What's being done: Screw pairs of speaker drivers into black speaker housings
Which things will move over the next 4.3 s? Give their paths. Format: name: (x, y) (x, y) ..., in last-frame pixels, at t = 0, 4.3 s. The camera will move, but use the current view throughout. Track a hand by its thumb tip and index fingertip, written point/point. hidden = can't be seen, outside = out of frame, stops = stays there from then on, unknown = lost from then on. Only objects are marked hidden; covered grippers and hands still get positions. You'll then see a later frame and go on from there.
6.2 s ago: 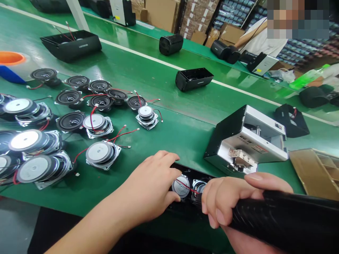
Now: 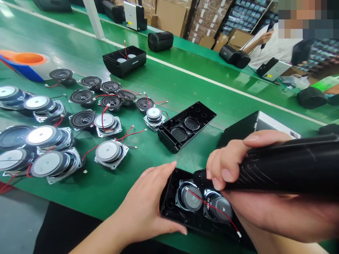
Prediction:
black electric screwdriver: (275, 169) (249, 249)
black speaker housing: (201, 208) (191, 201)

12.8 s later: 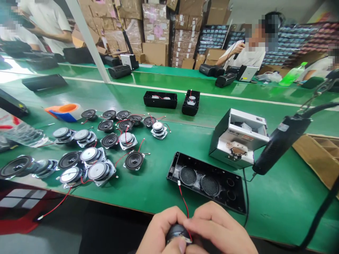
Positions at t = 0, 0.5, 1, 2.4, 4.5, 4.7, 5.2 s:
speaker driver with red wire: (179, 236) hidden hidden (213, 186) hidden (212, 181) (212, 179)
speaker driver with red wire: (134, 161) (134, 161) (134, 161) (145, 176) (168, 169) (191, 168) (188, 174)
left hand: (184, 236)/(185, 229) (194, 237)/(193, 225) unknown

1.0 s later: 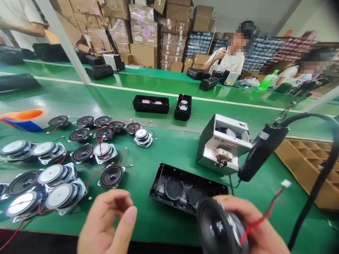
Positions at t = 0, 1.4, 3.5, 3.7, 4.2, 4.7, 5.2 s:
speaker driver with red wire: (112, 176) (125, 195) (150, 187) (177, 182) (175, 187) stops

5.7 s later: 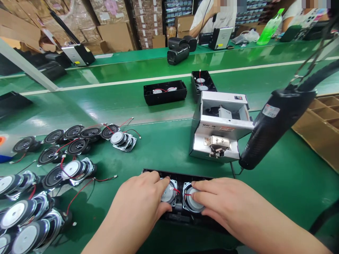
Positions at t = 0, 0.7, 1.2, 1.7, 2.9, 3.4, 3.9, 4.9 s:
black electric screwdriver: (273, 127) (273, 127) (273, 127) (289, 138) (318, 61) (315, 75) (291, 160) (226, 141)
black speaker housing: (180, 200) (180, 200) (176, 198) (172, 198) (166, 195) (167, 197) (169, 198) (166, 200)
speaker driver with red wire: (194, 197) (194, 197) (194, 197) (182, 193) stops
speaker driver with red wire: (167, 193) (168, 193) (165, 192) (158, 193) hidden hidden hidden hidden
left hand: (162, 206)/(168, 184) (164, 205)/(169, 180) (157, 218)/(166, 169) (165, 205)/(171, 182) (173, 198)/(182, 182) (174, 199)/(183, 182) (181, 202)/(184, 185) (172, 197)/(183, 186)
right hand: (199, 206)/(190, 203) (202, 206)/(193, 206) (205, 207)/(195, 198) (265, 139)/(262, 131) unknown

